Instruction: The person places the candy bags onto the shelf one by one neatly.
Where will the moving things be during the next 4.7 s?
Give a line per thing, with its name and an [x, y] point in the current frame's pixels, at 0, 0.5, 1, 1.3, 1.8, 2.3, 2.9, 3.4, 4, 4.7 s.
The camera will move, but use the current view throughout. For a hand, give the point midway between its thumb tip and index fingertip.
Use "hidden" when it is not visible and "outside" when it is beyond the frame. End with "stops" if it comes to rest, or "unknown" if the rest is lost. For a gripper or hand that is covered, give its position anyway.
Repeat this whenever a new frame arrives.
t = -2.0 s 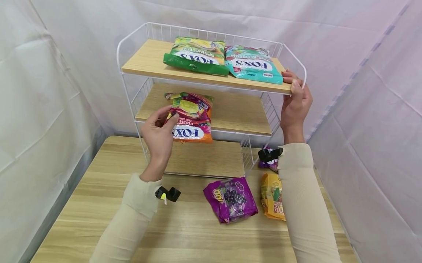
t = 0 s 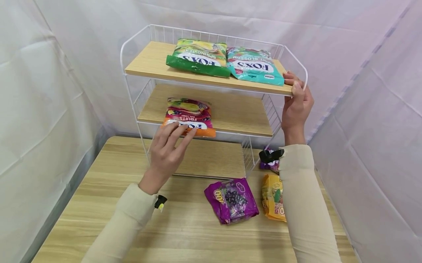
red and orange Fox's Fruits candy bag: [190, 117] [190, 113] [190, 109] [190, 107] [190, 106] [190, 106] [190, 107] [192, 104] stops
left hand: [191, 132] [189, 127] [187, 122] [188, 119] [189, 118] [191, 118] [192, 129] [192, 126] [186, 117] [124, 62]

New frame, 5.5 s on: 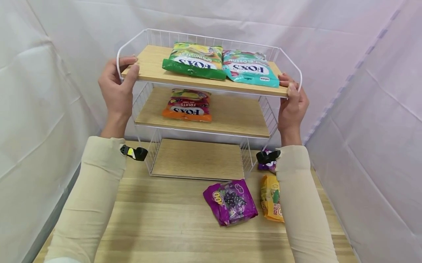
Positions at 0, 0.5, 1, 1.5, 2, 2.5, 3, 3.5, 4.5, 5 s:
right hand: [287, 82] [286, 82] [288, 82] [288, 82] [293, 83] [284, 117] [262, 155] [251, 177] [234, 195] [231, 196]

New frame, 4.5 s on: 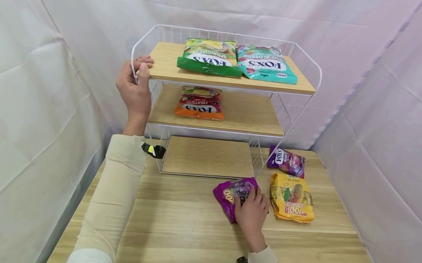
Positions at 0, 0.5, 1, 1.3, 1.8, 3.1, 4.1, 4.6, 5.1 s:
purple Lot 100 gummy bag: [240, 199] [239, 199] [236, 201] [232, 201] [230, 202] [229, 202] [224, 205] [222, 205] [221, 207]
right hand: [246, 193] [243, 194] [238, 196] [234, 197] [231, 198] [238, 201] [232, 202] [228, 202] [228, 200]

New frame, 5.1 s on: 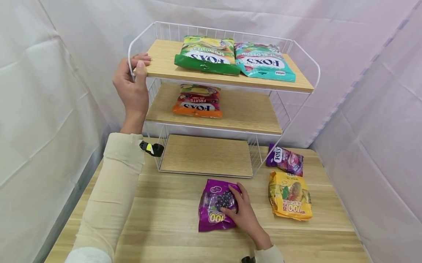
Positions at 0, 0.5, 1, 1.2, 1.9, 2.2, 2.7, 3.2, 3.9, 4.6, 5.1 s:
purple Lot 100 gummy bag: [220, 205] [220, 205] [220, 205] [219, 205] [219, 206] [220, 206] [220, 206] [220, 207] [220, 207] [223, 207] [229, 198]
right hand: [227, 198] [235, 201] [231, 202] [230, 202] [231, 201] [231, 201] [233, 200] [233, 201] [233, 200] [236, 200] [244, 192]

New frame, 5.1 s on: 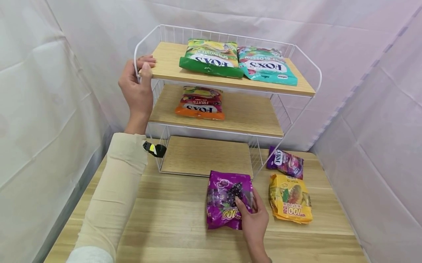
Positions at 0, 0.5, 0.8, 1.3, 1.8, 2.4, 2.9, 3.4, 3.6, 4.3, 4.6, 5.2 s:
purple Lot 100 gummy bag: [230, 199] [241, 180] [249, 168] [256, 151] [259, 141] [258, 135] [259, 128] [257, 123] [257, 122] [252, 121] stops
right hand: [245, 194] [260, 178] [270, 168] [278, 150] [280, 139] [280, 131] [281, 123] [280, 117] [280, 115] [276, 112] [275, 113] [255, 128]

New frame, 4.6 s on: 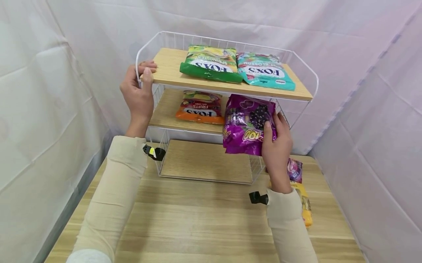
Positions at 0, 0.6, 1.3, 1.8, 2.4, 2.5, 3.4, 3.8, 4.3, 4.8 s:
purple Lot 100 gummy bag: [249, 124] [250, 124] [250, 122] [248, 117] [248, 116] stops
right hand: [273, 117] [254, 131] [238, 139] [243, 132] [239, 138] [238, 140] [237, 136] [236, 136] [236, 137] [244, 150]

